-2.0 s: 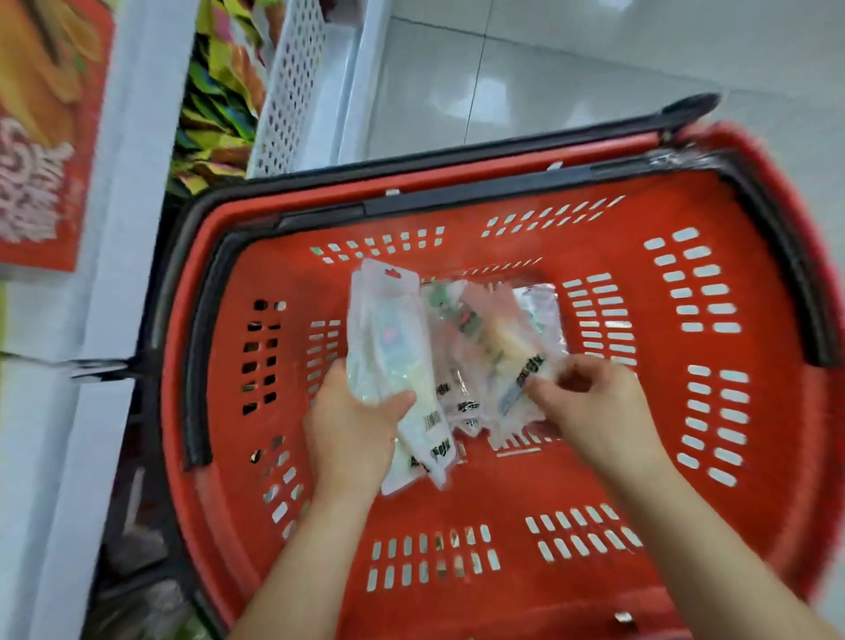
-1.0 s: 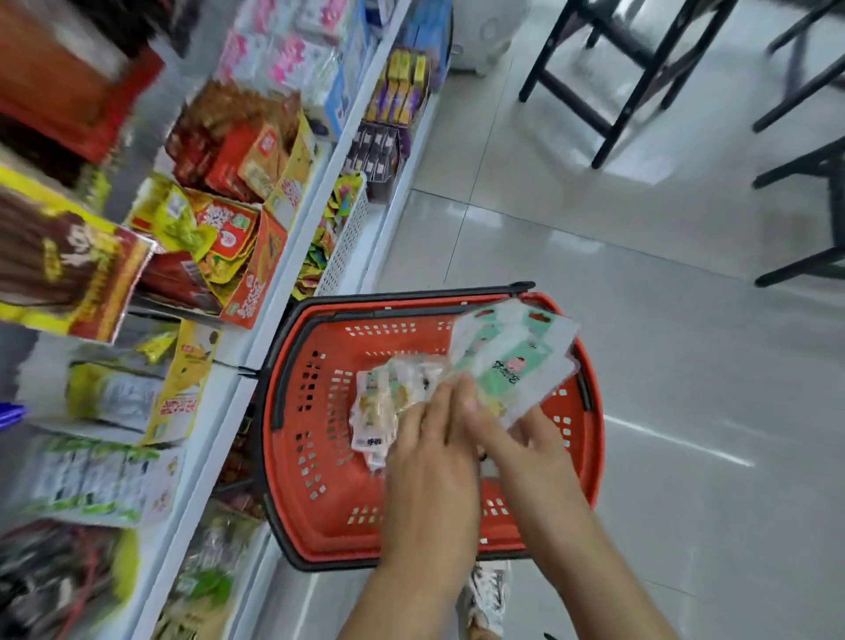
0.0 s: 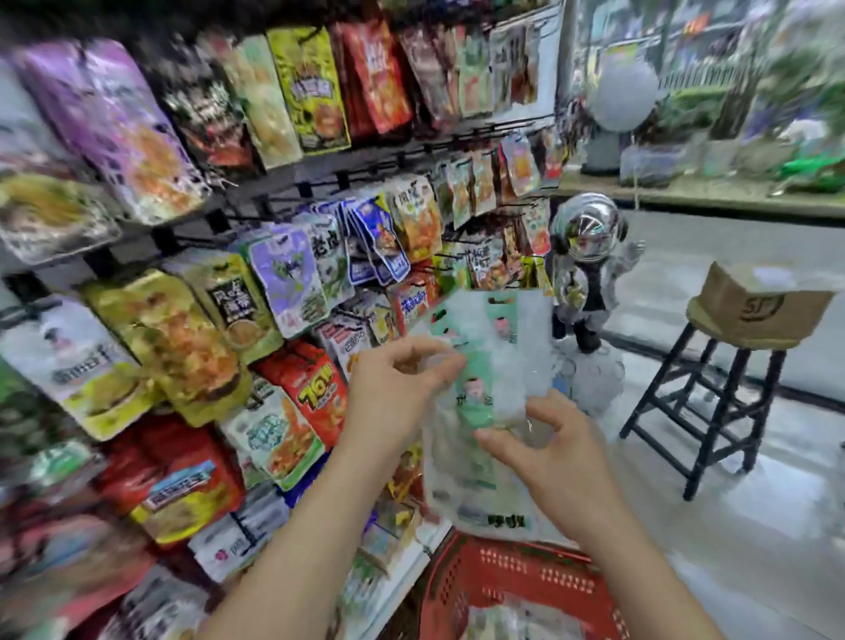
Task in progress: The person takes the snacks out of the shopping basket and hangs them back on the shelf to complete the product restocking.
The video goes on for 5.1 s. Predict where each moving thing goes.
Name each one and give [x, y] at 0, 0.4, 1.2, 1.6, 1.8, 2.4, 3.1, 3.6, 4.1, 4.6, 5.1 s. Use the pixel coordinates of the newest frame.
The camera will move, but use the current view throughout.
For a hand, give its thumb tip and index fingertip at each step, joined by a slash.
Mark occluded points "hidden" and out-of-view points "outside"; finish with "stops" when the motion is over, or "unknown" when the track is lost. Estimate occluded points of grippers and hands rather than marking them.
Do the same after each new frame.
white and green snack packet: hidden [191, 463] outside outside outside outside outside outside hidden hidden hidden
white and green snack packet: hidden hidden outside [102, 340] [76, 309] [35, 293] [2, 321] outside outside outside outside
white and green snack packet: hidden hidden outside outside outside outside outside outside [12, 251] [37, 246] [58, 236]
white and green snack packet: hidden [322, 313] [6, 225] [111, 159] [64, 129] [15, 118] [31, 131] outside [70, 152] [78, 153] [112, 146]
left hand: [464, 356]/[458, 360] [156, 355]/[130, 338] outside outside outside outside outside outside outside outside outside
right hand: [468, 425]/[492, 426] [285, 398]/[281, 321] outside [105, 232]/[85, 234] [48, 196]/[32, 198] [16, 195]/outside outside outside [30, 224]/[21, 207] [49, 226]/[38, 220] [82, 210]/[82, 215]

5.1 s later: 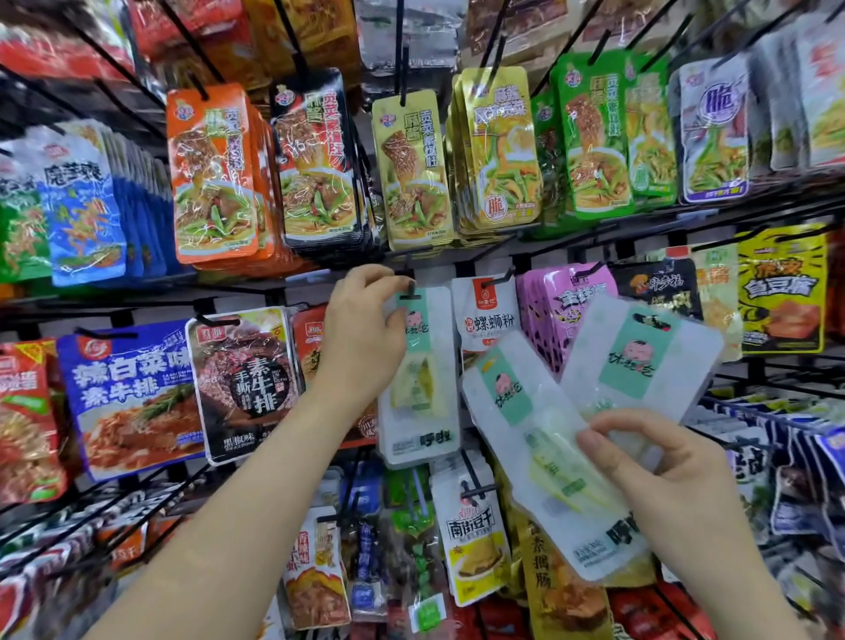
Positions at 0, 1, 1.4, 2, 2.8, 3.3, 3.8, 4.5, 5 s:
white and green snack packet: [419, 376] [411, 356] hidden hidden hidden hidden hidden hidden hidden
white and green snack packet: [554, 455] [448, 552] [431, 536] [418, 504] [356, 491] [417, 398] [414, 380] [421, 375] [419, 375]
white and green snack packet: [631, 383] [539, 420] [466, 394] [440, 374] [411, 372] hidden hidden hidden hidden
left hand: [397, 305]/[404, 280] [463, 428]/[464, 433] [432, 424]/[430, 433] [403, 399]/[403, 399] [377, 397]/[381, 393] [399, 288]/[408, 282] [395, 307]/[395, 271] [407, 377]/[392, 304] [374, 390]/[381, 335]
right hand: [579, 434]/[583, 443] [513, 413]/[529, 336] [442, 312]/[440, 287] [412, 291]/[409, 267] [415, 310]/[422, 272] [403, 315]/[422, 272] [416, 302]/[416, 268] [408, 350]/[427, 272] [413, 334]/[431, 271]

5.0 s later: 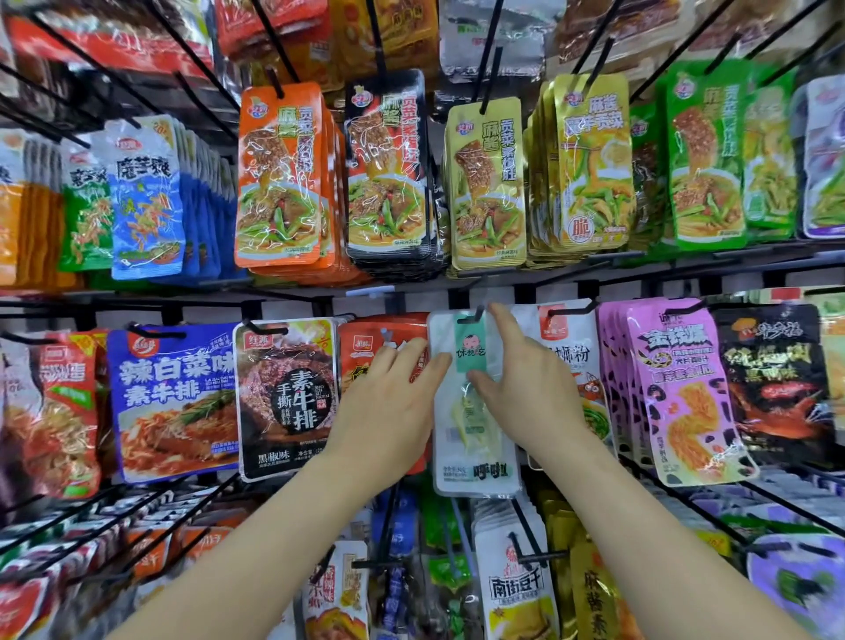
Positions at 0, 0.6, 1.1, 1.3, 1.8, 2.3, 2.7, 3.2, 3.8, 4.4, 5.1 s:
white and green snack packet: [471, 406] [473, 398] [467, 396] [464, 390] [469, 391] [478, 391] stops
left hand: [420, 418]/[433, 357] [440, 370]/[455, 315] [385, 464]/[409, 378] [382, 463]/[414, 372] [385, 453]/[418, 367] [391, 439]/[415, 390] outside unknown
right hand: [468, 360]/[495, 293] [468, 358]/[504, 299] [460, 431]/[463, 350] [447, 414]/[461, 327] [453, 401]/[445, 331] [511, 385]/[494, 358] [632, 621]/[592, 604] unknown

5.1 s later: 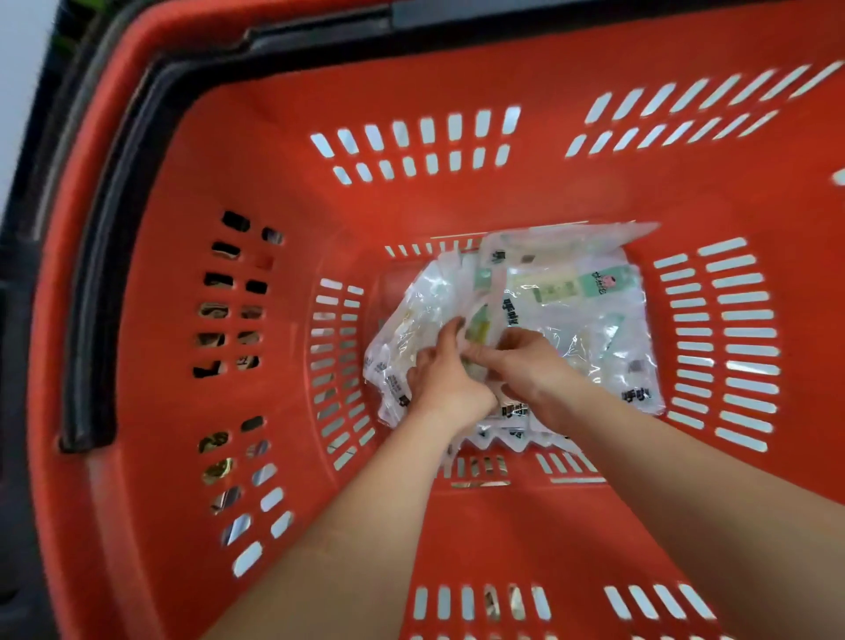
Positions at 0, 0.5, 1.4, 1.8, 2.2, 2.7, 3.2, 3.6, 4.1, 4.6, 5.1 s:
bunch of white and green snack packets: hidden [544, 372] outside hidden hidden hidden hidden hidden hidden hidden hidden
left hand: [485, 399]/[453, 314] [427, 384]/[421, 340] [303, 345]/[341, 253] unknown
right hand: [461, 345]/[480, 350] [586, 329]/[582, 300] outside unknown

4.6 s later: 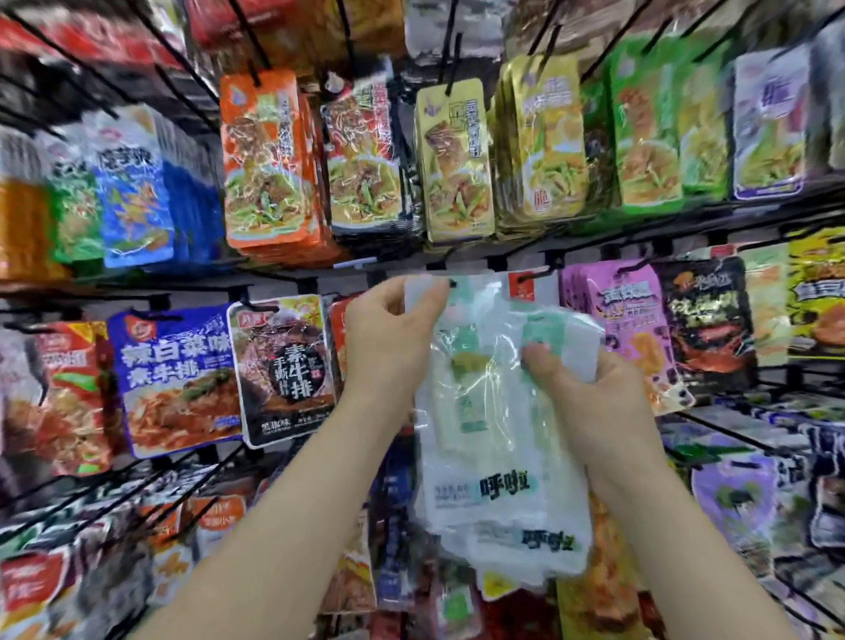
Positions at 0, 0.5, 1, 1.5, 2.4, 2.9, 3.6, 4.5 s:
white and green snack packet: [473, 402] [455, 383] [454, 371] [452, 364] [461, 356] [463, 296] hidden hidden
white and green snack packet: hidden [581, 410] [596, 398] [621, 393] [617, 388] [598, 393] [559, 407] [481, 352]
bunch of white and green snack packets: [548, 455] [553, 428] [523, 416] [537, 413] [533, 409] [515, 423] [438, 388] [383, 437]
left hand: [446, 280]/[454, 294] [445, 278]/[436, 260] [449, 277]/[456, 255] [442, 314]/[441, 268] [430, 338]/[449, 317] [548, 334]/[511, 297] [411, 324]/[412, 309] [423, 310]/[453, 274]
right hand: [528, 340]/[526, 348] [548, 340]/[550, 342] [571, 333]/[573, 334] [590, 333]/[584, 323] [578, 336]/[579, 325] [550, 349]/[547, 333] [535, 347]/[540, 330] [448, 288]/[453, 265]

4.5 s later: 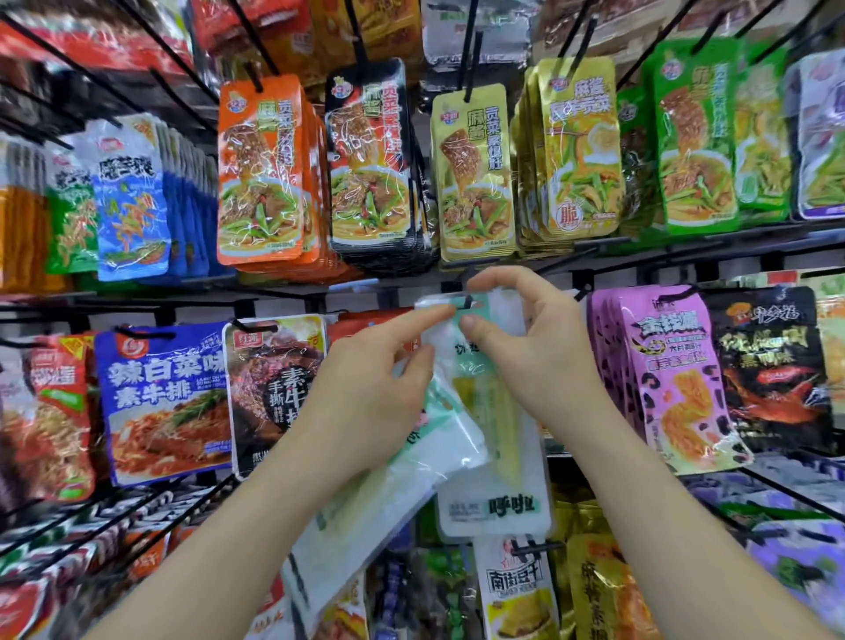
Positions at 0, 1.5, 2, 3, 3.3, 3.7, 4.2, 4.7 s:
white and green snack packet: [488, 416] [447, 391] [425, 339] [425, 339] [425, 339] hidden hidden hidden
white and green snack packet: hidden hidden hidden hidden hidden [440, 451] [479, 385] [482, 395]
bunch of white and green snack packets: [376, 488] [326, 501] [330, 479] [337, 471] [359, 484] [359, 473] [384, 492] [379, 468]
left hand: [429, 340]/[465, 300] [373, 369]/[366, 332] [379, 382]/[360, 328] [337, 322]/[348, 308] [351, 333]/[364, 294] [334, 348]/[378, 279] [458, 336]/[479, 281] [446, 327]/[448, 278]
right hand: [459, 314]/[466, 289] [446, 387]/[447, 341] [406, 360]/[414, 307] [386, 381]/[370, 399] [418, 382]/[413, 381] [474, 355]/[470, 352] [469, 284]/[473, 288] [480, 306]/[482, 300]

